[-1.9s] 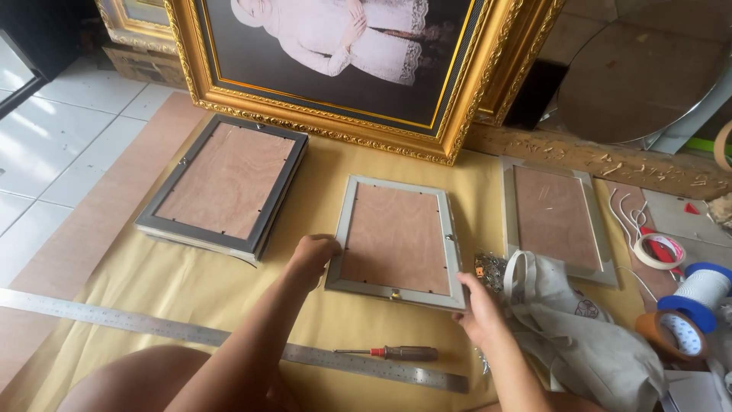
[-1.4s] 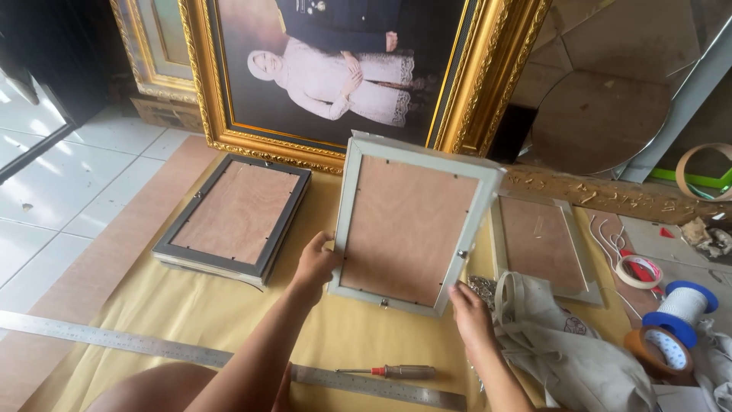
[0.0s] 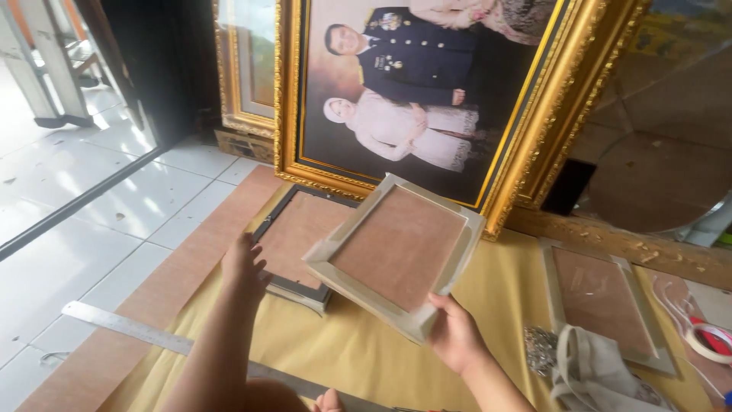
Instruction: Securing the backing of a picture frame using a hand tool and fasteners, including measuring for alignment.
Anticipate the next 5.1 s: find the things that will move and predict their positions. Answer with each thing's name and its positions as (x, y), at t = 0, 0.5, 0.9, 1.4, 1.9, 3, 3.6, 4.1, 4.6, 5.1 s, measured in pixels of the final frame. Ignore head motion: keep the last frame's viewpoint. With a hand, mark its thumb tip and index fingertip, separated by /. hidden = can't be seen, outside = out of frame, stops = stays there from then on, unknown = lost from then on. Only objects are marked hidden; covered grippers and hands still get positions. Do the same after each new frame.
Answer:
light gray picture frame with plywood backing: (397, 252) (304, 229) (299, 233) (302, 236) (301, 239) (305, 244) stops
light gray picture frame with plywood backing: (599, 302) (599, 302) (599, 302) (599, 302) (599, 302) (599, 302) (599, 302) (572, 291) (596, 294) (610, 290)
left hand: (246, 234)/(253, 240) (225, 263)/(224, 271) (242, 267)/(225, 266) (254, 269)/(234, 272) (257, 276)/(240, 275) (375, 317)/(379, 279) (475, 355)/(467, 324) (554, 316)/(536, 292) (556, 317)/(536, 302) (558, 296)/(540, 292)
right hand: (434, 299)/(421, 283) (326, 255)/(327, 256) (326, 257)/(330, 259) (333, 256)/(344, 256) (336, 267)/(347, 262) (527, 326)/(526, 316) (650, 337)/(637, 333) (635, 339)/(621, 350) (667, 350)/(644, 367) (632, 310)/(622, 320)

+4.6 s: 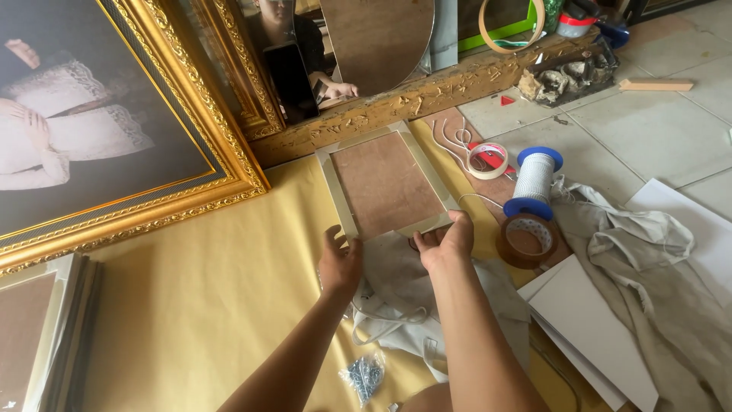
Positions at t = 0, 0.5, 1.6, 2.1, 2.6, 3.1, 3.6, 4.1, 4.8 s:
light gray picture frame with plywood backing: (385, 183) (385, 176) (298, 235) (242, 266) (251, 285) (272, 287) (274, 280) stops
screwdriver with clear and red handle: outside outside outside outside outside outside outside outside (307, 399)
left hand: (356, 237)/(340, 229) (324, 228)/(319, 228) (136, 392)/(189, 355) (111, 365)/(175, 324) (143, 351)/(175, 343) (208, 348)/(215, 353) outside outside outside
right hand: (455, 203)/(456, 223) (405, 188)/(410, 199) (306, 317)/(325, 330) (256, 355)/(234, 322) (305, 325)/(314, 297) (330, 327)/(344, 303) outside outside/(306, 411) (304, 344)/(321, 328)

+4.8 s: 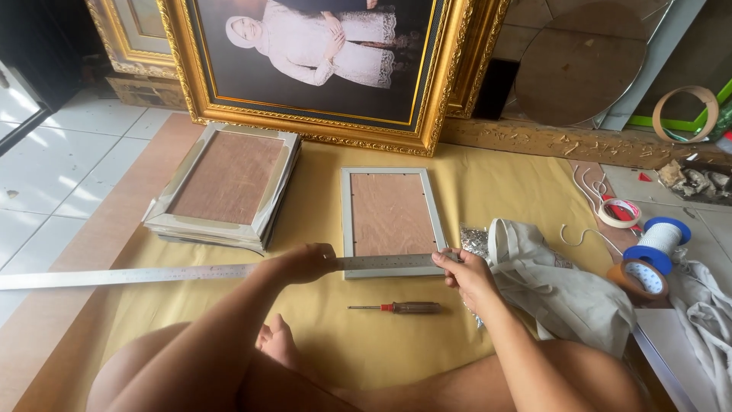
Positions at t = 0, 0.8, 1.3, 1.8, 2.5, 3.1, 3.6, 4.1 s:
long steel ruler: (206, 272) (223, 264) stops
screwdriver with clear and red handle: (396, 307) (396, 307) (396, 307) (396, 307) (396, 307) (396, 307) (396, 307) (388, 294)
right hand: (433, 255)/(441, 254) (455, 260)/(457, 252) (451, 264)/(448, 258) (453, 261)/(450, 256) (452, 257)/(447, 253) (457, 257)/(448, 250) (442, 256)/(441, 248) (414, 293)/(409, 282)

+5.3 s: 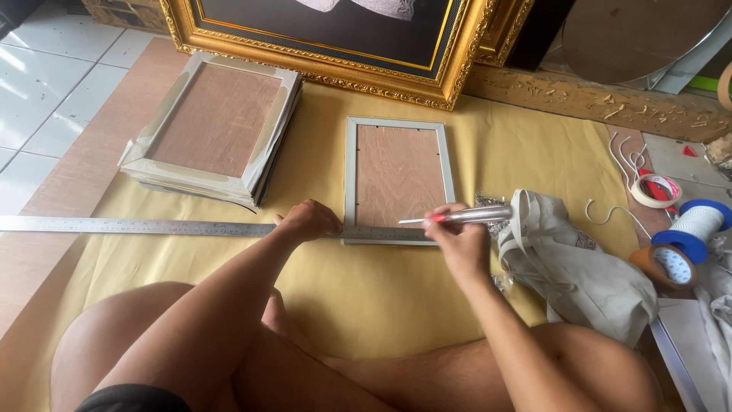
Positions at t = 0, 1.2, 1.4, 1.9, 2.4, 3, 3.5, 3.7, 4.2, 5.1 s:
long steel ruler: (206, 229) (206, 228) (206, 227) (208, 228) (198, 235) (230, 264) stops
screwdriver with clear and red handle: (455, 216) (442, 221) (439, 221) (428, 225) (500, 217) (503, 227) (508, 225) (515, 231) (525, 242) (502, 266)
small metal hanger fastener: hidden hidden hidden hidden hidden hidden hidden hidden (471, 275) (456, 267)
left hand: (340, 231)/(341, 225) (341, 229)/(341, 223) (342, 230)/(341, 224) (341, 230)/(342, 225) (318, 229)/(320, 231) (350, 260)/(345, 247) (450, 252)/(452, 260) (470, 267)/(461, 261) (472, 278)/(469, 275) (473, 287)/(476, 291)
right hand: (425, 224)/(437, 216) (417, 223)/(424, 227) (417, 226)/(423, 228) (408, 228)/(415, 233) (479, 208)/(477, 210) (500, 241)/(506, 246) (504, 236)/(509, 239) (507, 247)/(509, 252) (520, 262)/(530, 268) (516, 278)/(519, 282)

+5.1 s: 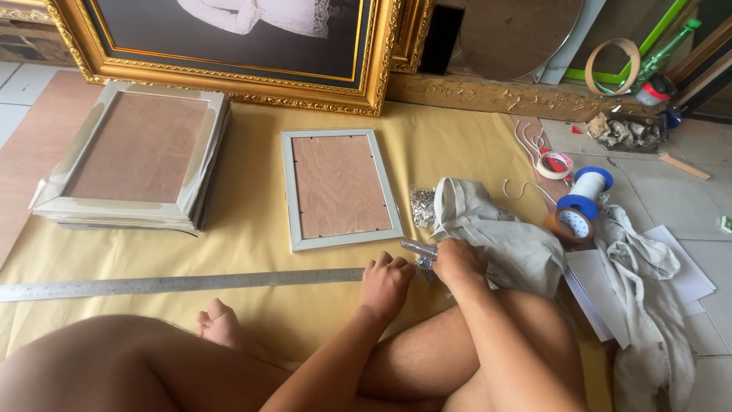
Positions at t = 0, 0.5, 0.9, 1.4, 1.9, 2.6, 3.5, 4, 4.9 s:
screwdriver with clear and red handle: (430, 252) (428, 250) (430, 246) (429, 253) (432, 252) (396, 218) (369, 211) (364, 214) (355, 192)
small metal hanger fastener: (388, 258) (381, 255) (393, 263) hidden hidden hidden (346, 224) (342, 222) (334, 235)
left hand: (406, 274)/(409, 277) (387, 261)/(380, 248) (397, 269)/(388, 258) (417, 297)/(422, 268) (413, 294)/(415, 267) (370, 257)/(374, 250) (340, 228)/(329, 217) (340, 226)/(332, 217) (336, 241)/(336, 230)
right hand: (441, 259)/(445, 262) (434, 262)/(437, 260) (432, 263)/(436, 259) (433, 263)/(435, 263) (434, 264)/(439, 266) (377, 229)/(380, 222) (345, 211)/(355, 217) (341, 219)/(351, 221) (348, 200)/(351, 175)

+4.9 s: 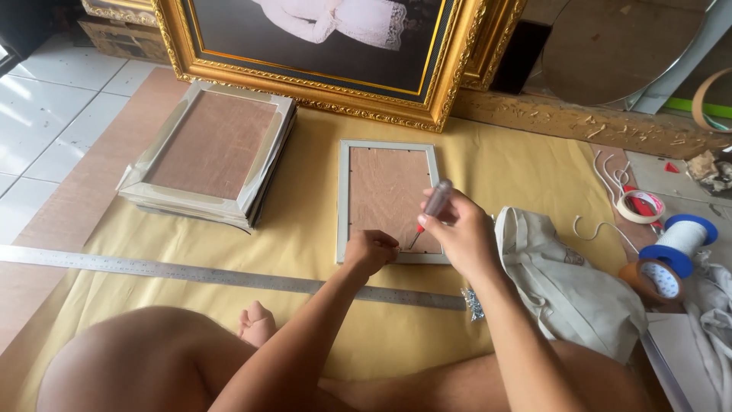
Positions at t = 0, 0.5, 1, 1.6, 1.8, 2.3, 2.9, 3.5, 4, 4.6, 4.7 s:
screwdriver with clear and red handle: (429, 214) (430, 220) (423, 221) (422, 221) (421, 220) (420, 219) (419, 217) (419, 219) stops
right hand: (421, 221)/(427, 195) (425, 226)/(436, 202) (415, 230)/(422, 206) (416, 228)/(423, 207) (414, 226)/(424, 206) (414, 224)/(424, 203) (413, 223)/(423, 201) (412, 224)/(420, 203) (409, 228)/(416, 211) (407, 230)/(416, 218) (407, 230)/(415, 218)

